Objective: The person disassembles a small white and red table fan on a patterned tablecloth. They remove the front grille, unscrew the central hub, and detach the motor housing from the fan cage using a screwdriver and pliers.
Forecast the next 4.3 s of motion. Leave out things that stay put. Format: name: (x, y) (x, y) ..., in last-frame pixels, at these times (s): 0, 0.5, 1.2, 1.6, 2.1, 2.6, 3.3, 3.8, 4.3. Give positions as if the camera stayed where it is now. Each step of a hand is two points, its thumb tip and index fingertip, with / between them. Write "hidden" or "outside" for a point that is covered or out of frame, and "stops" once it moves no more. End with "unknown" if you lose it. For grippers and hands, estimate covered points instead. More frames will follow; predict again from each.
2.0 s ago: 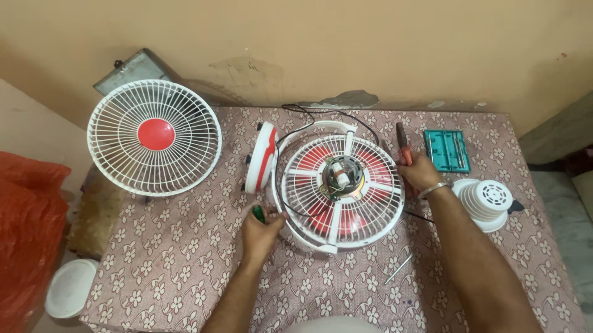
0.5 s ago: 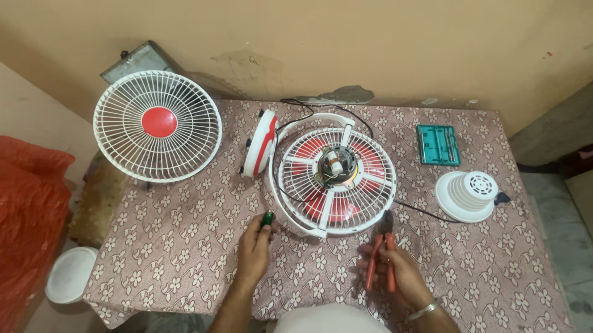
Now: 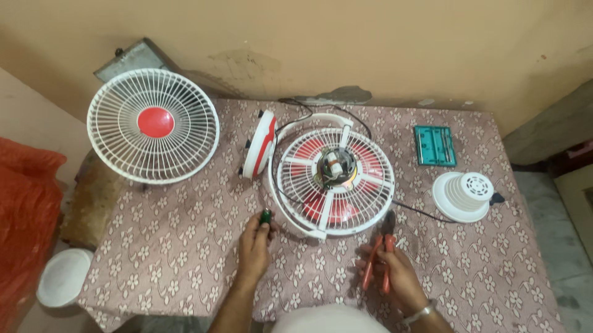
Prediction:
red-handled pliers: (383, 247) (389, 231) (404, 207) (421, 213) (416, 228) (389, 208) (360, 207) stops
green-handled screwdriver: (265, 219) (264, 212) (270, 212) (278, 220) (304, 225) (302, 213) (321, 223) (323, 218) (333, 230)
left hand: (266, 224)/(273, 214) (266, 219)/(272, 208) (272, 219)/(280, 210) (279, 228)/(284, 216) (305, 234)/(309, 218) (304, 220)/(312, 213) (318, 218)/(324, 209) (324, 221)/(330, 214) (330, 238)/(340, 239)
right hand: (381, 249)/(371, 242) (395, 246)/(397, 252) (418, 230)/(425, 224) (417, 234)/(428, 228) (418, 235)/(428, 232) (416, 233)/(425, 232) (360, 253)/(362, 235) (338, 255)/(333, 252) (340, 254)/(343, 245)

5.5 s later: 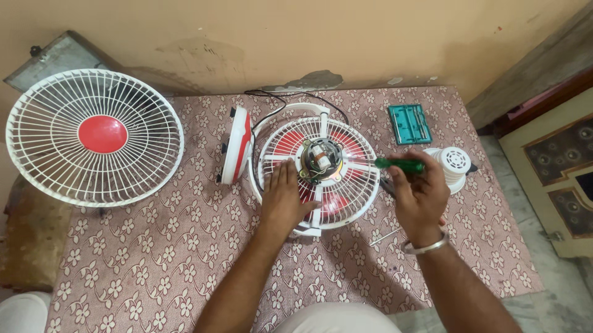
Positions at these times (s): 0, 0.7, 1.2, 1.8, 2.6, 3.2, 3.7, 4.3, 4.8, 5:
green-handled screwdriver: (385, 163) (355, 158) (368, 175) (347, 200) (354, 189) (357, 187) (373, 182) stops
left hand: (321, 206)/(288, 160) (322, 206)/(289, 160) (320, 204)/(290, 162) (320, 202)/(292, 162) (321, 202)/(293, 165) (301, 197)/(295, 197) (297, 204)/(293, 200) (296, 206)/(295, 201) (289, 196)/(287, 189) (293, 201)/(289, 190)
right hand: (394, 168)/(406, 152) (354, 162)/(363, 140) (374, 183)/(387, 169) (345, 208)/(353, 197) (351, 197)/(361, 180) (358, 194)/(371, 177) (378, 189)/(389, 179) (383, 184)/(384, 179) (381, 180)/(378, 178) (385, 180)/(382, 178)

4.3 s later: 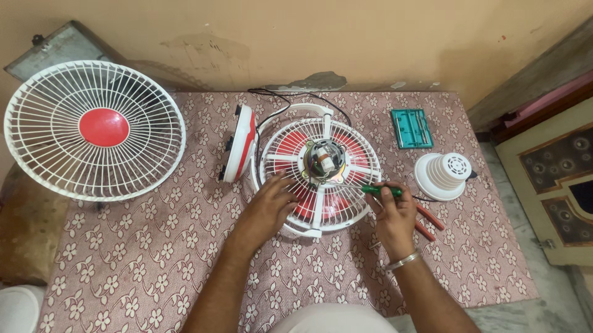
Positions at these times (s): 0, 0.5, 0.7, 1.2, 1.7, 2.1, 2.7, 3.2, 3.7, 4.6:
green-handled screwdriver: (370, 190) (368, 189) (371, 187) (382, 196) (384, 232) (373, 231) (376, 199) (366, 190) (373, 193) (364, 196)
left hand: (297, 208)/(296, 203) (290, 198)/(289, 191) (294, 203)/(290, 192) (310, 211)/(305, 194) (277, 220)/(263, 204) (262, 207)/(250, 195) (266, 206)/(253, 194) stops
right hand: (385, 190)/(387, 184) (383, 185)/(380, 183) (387, 185)/(384, 183) (401, 192)/(396, 196) (388, 225)/(390, 221) (361, 233)/(366, 228) (391, 199)/(393, 195) (384, 189)/(379, 188) (393, 187)/(388, 189) (381, 193)/(378, 192)

